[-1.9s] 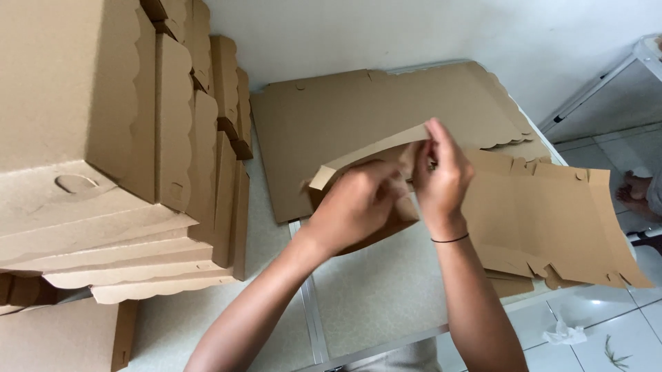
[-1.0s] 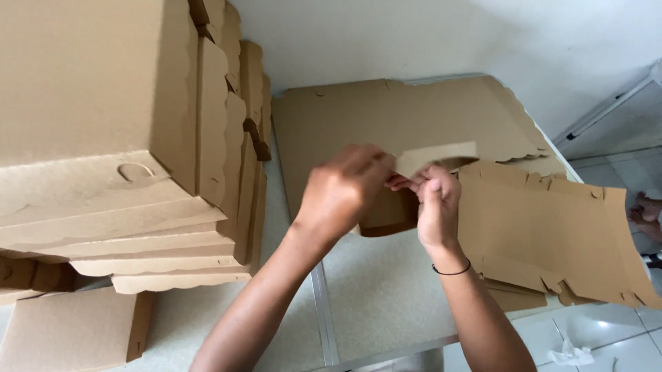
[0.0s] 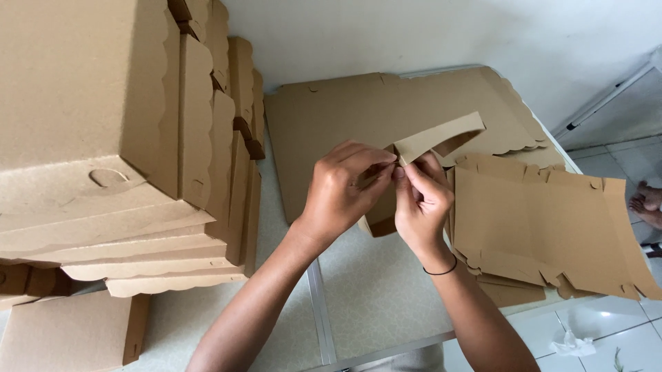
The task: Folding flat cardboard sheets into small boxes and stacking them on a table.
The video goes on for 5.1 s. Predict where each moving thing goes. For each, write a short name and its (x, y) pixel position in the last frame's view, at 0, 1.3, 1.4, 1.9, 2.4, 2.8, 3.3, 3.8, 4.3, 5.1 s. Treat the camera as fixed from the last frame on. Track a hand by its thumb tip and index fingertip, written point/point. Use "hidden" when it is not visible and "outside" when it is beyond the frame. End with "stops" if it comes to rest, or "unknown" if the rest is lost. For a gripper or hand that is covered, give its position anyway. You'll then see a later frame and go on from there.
small brown cardboard box: (414, 170) (415, 167) (419, 169) (428, 185) (439, 191) (437, 191) (439, 191) (434, 182) (437, 180) (422, 182)
left hand: (386, 169)/(393, 158) (369, 154)/(375, 146) (368, 153)/(376, 148) (373, 148)/(374, 142) (380, 157)/(385, 146) (381, 162)/(385, 145) (389, 165)/(390, 155) (391, 163)/(392, 154) (392, 166)/(396, 161) (368, 164)/(365, 179)
right hand: (401, 168)/(396, 155) (391, 181)/(389, 153) (390, 184)/(389, 155) (391, 180)/(387, 160) (395, 175)/(402, 167) (392, 171)/(399, 167) (399, 173)/(404, 170) (407, 170)/(403, 171) (403, 168)/(396, 169) (385, 165)/(383, 170)

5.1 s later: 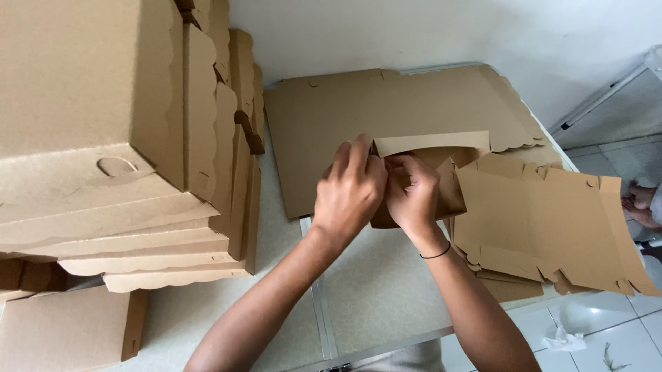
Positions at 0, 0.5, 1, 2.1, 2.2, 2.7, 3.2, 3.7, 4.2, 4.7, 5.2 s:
small brown cardboard box: (426, 178) (428, 179) (430, 180) (437, 183) (441, 179) (445, 180) (441, 172) (396, 175) (381, 156) (422, 118) (427, 132)
left hand: (372, 160)/(369, 175) (373, 161)/(369, 178) (373, 163)/(369, 180) (391, 166)/(392, 159) (394, 166)/(394, 156) (386, 163)/(400, 154) (397, 164)/(399, 152) (396, 181)/(409, 162) (385, 174)/(382, 167) (374, 179)/(372, 174) (377, 191)/(381, 186)
right hand: (388, 161)/(386, 165) (389, 161)/(387, 166) (393, 158)/(391, 163) (400, 161)/(397, 163) (404, 159)/(402, 163) (402, 157)/(400, 160) (408, 159)/(406, 164) (394, 177)/(394, 172) (384, 181)/(384, 170) (388, 175)/(387, 176) (384, 184)/(382, 185)

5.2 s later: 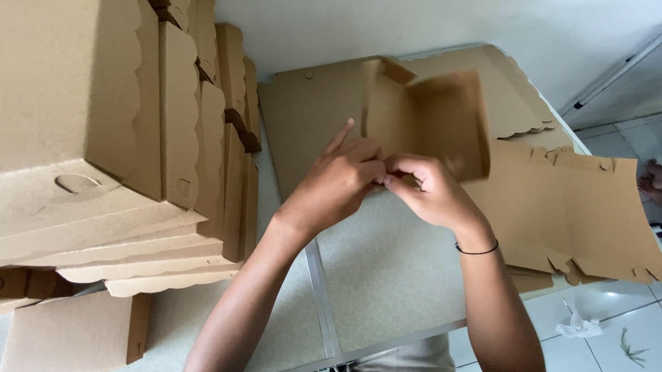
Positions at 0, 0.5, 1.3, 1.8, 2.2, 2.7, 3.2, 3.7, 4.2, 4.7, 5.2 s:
small brown cardboard box: (424, 122) (411, 151) (415, 145) (408, 146) (412, 146) (404, 139) (392, 124) (361, 151) (356, 171) (350, 176) (364, 124)
left hand: (375, 185)/(378, 180) (372, 202)/(375, 191) (360, 195)/(369, 181) (356, 200)/(360, 192) (358, 202)/(363, 202) (354, 193)/(363, 188) (325, 139)/(332, 149) (309, 144)/(316, 98) (300, 152)/(307, 153) (304, 191)/(308, 176) (319, 138)/(309, 130)
right hand: (381, 178)/(379, 180) (377, 192)/(373, 190) (368, 193)/(364, 174) (364, 197)/(364, 181) (374, 200)/(370, 187) (412, 143)/(410, 146) (457, 120)/(473, 109) (398, 171)/(418, 128) (407, 173)/(396, 144) (393, 174)/(404, 158) (401, 133)/(408, 131)

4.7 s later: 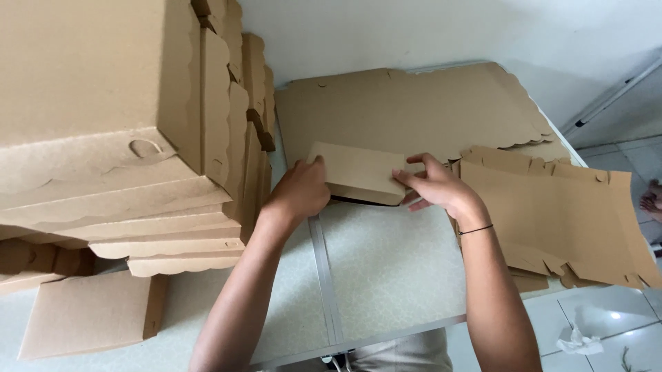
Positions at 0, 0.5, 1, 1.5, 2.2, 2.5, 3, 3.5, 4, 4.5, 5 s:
small brown cardboard box: (358, 174) (372, 126) (375, 116) (384, 109) (384, 114) (381, 115) (380, 112) (386, 114) (389, 118) (397, 144) (385, 157)
left hand: (314, 186)/(318, 173) (331, 137)/(321, 130) (329, 130)/(326, 137) (337, 132)/(327, 139) (366, 147)/(338, 127) (367, 145)/(341, 129) (364, 144)/(339, 131) (375, 148)/(345, 129) (378, 154)/(354, 142) (392, 178)/(365, 127) (371, 178)/(395, 148)
right hand: (398, 172)/(408, 160) (406, 135)/(412, 135) (426, 133)/(421, 138) (431, 135)/(426, 133) (437, 132)/(428, 134) (443, 133)/(434, 135) (448, 129)/(438, 124) (438, 135)/(442, 130) (444, 134)/(452, 127) (408, 164)/(431, 138) (399, 173)/(412, 154)

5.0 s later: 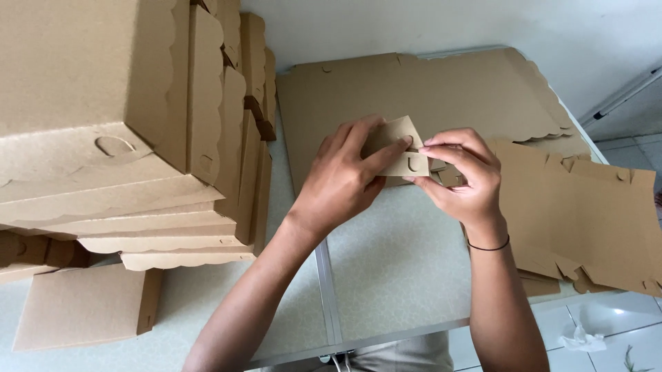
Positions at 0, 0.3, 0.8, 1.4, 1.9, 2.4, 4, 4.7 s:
small brown cardboard box: (393, 151) (389, 155) (390, 156) (388, 162) (390, 160) (391, 162) (417, 152) (379, 204)
left hand: (377, 172)/(404, 142) (381, 182)/(411, 146) (387, 184)/(407, 141) (387, 183)/(412, 151) (391, 186)/(411, 137) (382, 189)/(406, 150) (367, 195)/(349, 122) (326, 191)/(330, 170)
right hand: (408, 169)/(423, 149) (403, 170)/(411, 158) (401, 175)/(419, 161) (400, 180)/(411, 164) (404, 175)/(415, 165) (401, 174)/(414, 158) (459, 156)/(431, 118) (427, 222)/(412, 165)

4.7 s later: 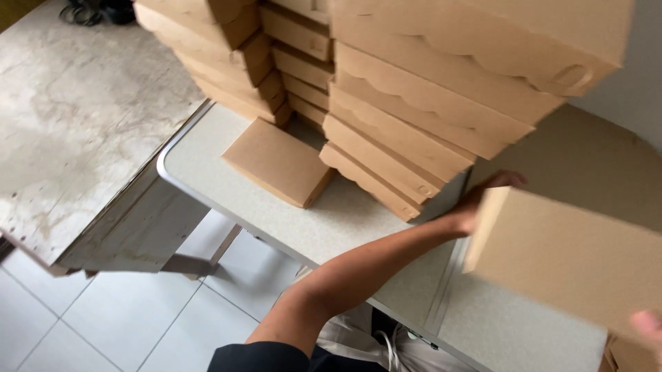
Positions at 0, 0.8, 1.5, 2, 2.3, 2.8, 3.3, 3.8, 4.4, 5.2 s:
small brown cardboard box: (574, 253) (263, 148) (276, 144) (310, 157) stops
flat die-cut cardboard sheet: (636, 358) (636, 358) (636, 358) (636, 358) (636, 358) (636, 358) outside outside (602, 275) (660, 229)
left hand: (508, 207)/(520, 192) (475, 210)/(502, 199) (400, 197)/(406, 176) (463, 210)/(471, 207) (470, 207)/(475, 201) (497, 217)/(504, 209) (507, 223)/(516, 216) (514, 219)/(530, 217) (492, 193)/(501, 173) (501, 178)/(497, 173)
right hand: (606, 303)/(628, 244) (277, 203)/(345, 155) (277, 186)/(275, 145) (501, 263)/(522, 229) (579, 340)/(637, 303) (624, 356)/(623, 347) (628, 370)/(642, 349) outside (488, 281)/(499, 270) (556, 173)/(556, 173)

